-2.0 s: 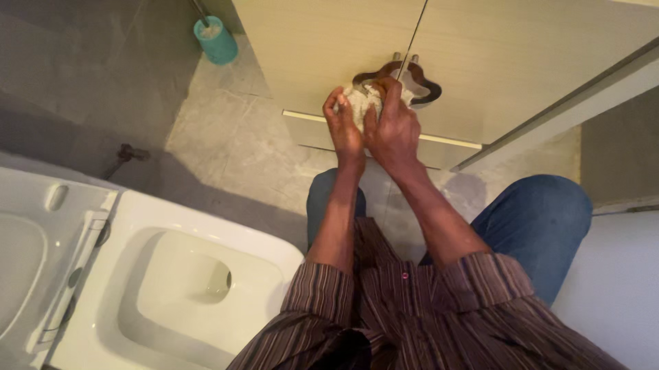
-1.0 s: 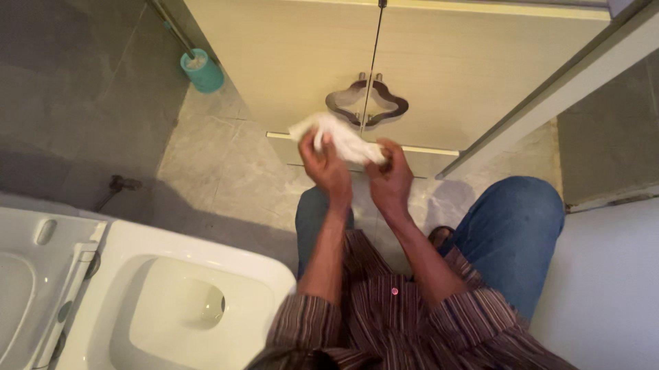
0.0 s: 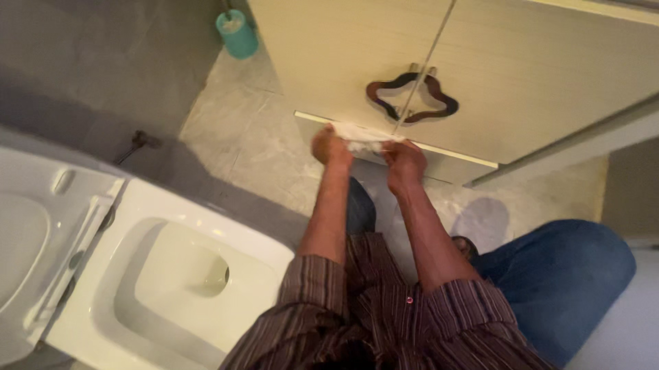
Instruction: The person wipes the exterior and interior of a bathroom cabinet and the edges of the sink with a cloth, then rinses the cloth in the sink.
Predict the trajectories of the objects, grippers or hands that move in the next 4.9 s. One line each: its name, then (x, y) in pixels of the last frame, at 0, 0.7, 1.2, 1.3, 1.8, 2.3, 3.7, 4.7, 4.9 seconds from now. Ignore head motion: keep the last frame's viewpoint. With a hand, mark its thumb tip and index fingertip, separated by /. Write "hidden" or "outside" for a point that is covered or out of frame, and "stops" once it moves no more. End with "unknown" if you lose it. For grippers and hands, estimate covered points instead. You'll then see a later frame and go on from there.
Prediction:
white cleaning cloth: (364, 138) (323, 142) (330, 160) (329, 157) (342, 146) (343, 132) (356, 159) (382, 158) (412, 167)
left hand: (332, 123)/(331, 125) (309, 138)/(284, 138) (307, 156)/(298, 153) (303, 152)/(299, 149) (306, 137)/(298, 140) (324, 125)/(311, 118) (322, 140)/(323, 137) (354, 142)/(346, 142) (378, 155)/(376, 154)
right hand: (399, 142)/(399, 143) (358, 156)/(350, 150) (361, 173)/(356, 164) (360, 172)/(356, 162) (370, 164)/(364, 153) (380, 159)/(378, 157) (404, 165)/(404, 168) (420, 164)/(428, 170) (459, 174)/(464, 175)

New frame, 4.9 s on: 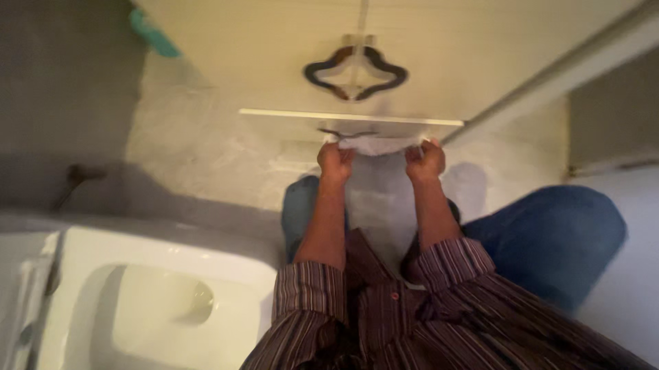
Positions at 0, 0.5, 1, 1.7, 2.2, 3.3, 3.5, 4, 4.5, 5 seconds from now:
white cleaning cloth: (377, 145) (394, 150) (397, 149) (384, 143) (363, 121) (341, 128) (368, 130) (449, 134) (564, 85) (523, 93)
left hand: (339, 139)/(338, 139) (375, 141)/(373, 138) (369, 139)/(375, 131) (375, 151)/(386, 149) (335, 129)/(319, 129) (303, 127)/(285, 122) (320, 127)/(322, 121) (433, 140)/(430, 133) (483, 139)/(491, 133) (436, 166)/(436, 159)
right hand: (425, 142)/(431, 142) (430, 141)/(425, 141) (402, 155)/(412, 158) (414, 122)/(427, 124) (408, 130)/(425, 125) (382, 143)/(386, 122) (416, 139)/(421, 125) (482, 139)/(489, 126) (621, 46)/outside (527, 103)/(561, 74)

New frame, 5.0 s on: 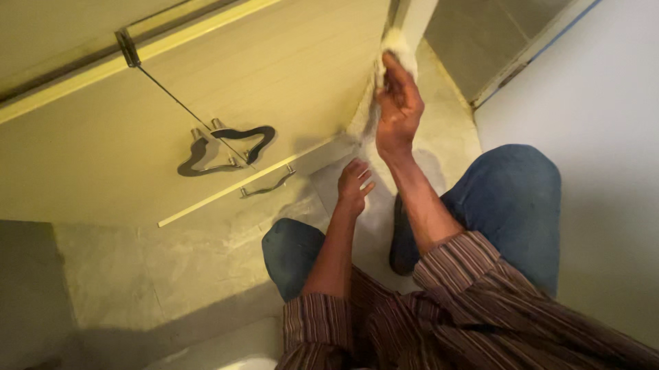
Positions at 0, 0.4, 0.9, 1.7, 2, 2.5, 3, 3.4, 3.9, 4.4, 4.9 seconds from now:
white cleaning cloth: (375, 87) (367, 126) (361, 142) (357, 161) (357, 148) (389, 152) outside outside outside (370, 115) (362, 107)
left hand: (361, 166)/(359, 160) (344, 174)/(341, 169) (335, 177)/(333, 172) (337, 170)/(333, 167) (345, 158)/(359, 146) (344, 135)/(373, 99) (424, 77)/(401, 35) outside outside outside outside
right hand: (382, 93)/(391, 60) (374, 127)/(370, 130) (366, 142)/(365, 132) (371, 149)/(370, 144) (375, 128)/(377, 107) (424, 150)/(419, 129) outside outside outside (378, 109)/(368, 118) (366, 98)/(357, 110)

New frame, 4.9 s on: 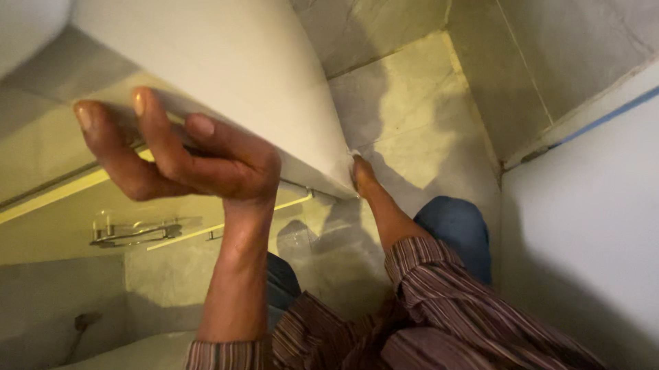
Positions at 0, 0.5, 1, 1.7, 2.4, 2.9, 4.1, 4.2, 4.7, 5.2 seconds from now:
white cleaning cloth: (353, 159) (344, 139) (246, 83) (341, 129) (316, 54) (321, 59) (306, 37) (295, 3) (301, 34) (297, 88)
left hand: (187, 120)/(148, 98) (195, 124)/(155, 102) (203, 125)/(163, 100) (191, 124)/(147, 104) (194, 123)/(154, 104) (195, 121)/(150, 96) (189, 130)/(135, 102) (188, 127)/(134, 100) (191, 128)/(148, 106) (200, 130)/(159, 109)
right hand: (356, 153)/(352, 160) (346, 132)/(343, 138) (273, 110)/(243, 52) (341, 119)/(334, 126) (321, 58)/(320, 64) (325, 63)/(321, 73) (308, 41)/(301, 49) (294, 3)/(288, 14) (305, 36)/(299, 41) (302, 52)/(298, 49)

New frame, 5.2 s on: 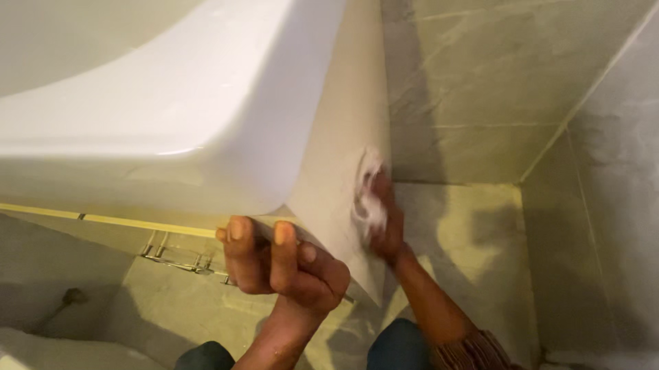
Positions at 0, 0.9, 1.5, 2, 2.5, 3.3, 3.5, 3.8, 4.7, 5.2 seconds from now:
white cleaning cloth: (368, 193) (389, 66) outside (349, 167) (402, 252) outside outside (383, 356) (116, 3) outside
left hand: (297, 247)/(280, 226) (301, 249)/(292, 224) (304, 248)/(298, 225) (323, 234)/(296, 223) (283, 281)/(278, 252) outside/(338, 335) (291, 367)/(332, 334) outside unknown
right hand: (386, 169)/(382, 162) (390, 63)/(380, 66) outside (356, 202)/(335, 157) (457, 292)/(423, 226) outside/(365, 330) outside/(350, 353) outside/(389, 336) outside outside

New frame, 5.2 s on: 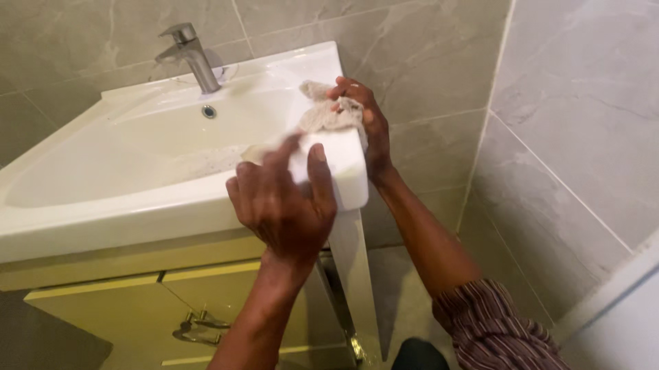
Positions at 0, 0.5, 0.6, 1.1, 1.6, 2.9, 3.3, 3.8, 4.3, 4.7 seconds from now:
white cleaning cloth: (329, 111) (331, 46) (333, 52) (316, 66) (295, 84) (287, 180) (282, 191) (137, 230) (257, 248) (274, 235)
left hand: (308, 148)/(298, 139) (303, 150)/(300, 148) (302, 150)/(299, 149) (300, 152)/(296, 150) (295, 152)/(290, 153) (140, 236)/(115, 217) (122, 254)/(89, 235) (158, 285)/(118, 267) (225, 277)/(195, 257) (242, 257)/(243, 236)
right hand: (364, 113)/(336, 102) (346, 58)/(340, 59) (347, 56)/(340, 60) (321, 64)/(316, 62) (304, 86)/(289, 87) (262, 206)/(240, 182) (273, 226)/(229, 217) (189, 263)/(145, 270) (312, 194)/(291, 171) (260, 170)/(268, 156)

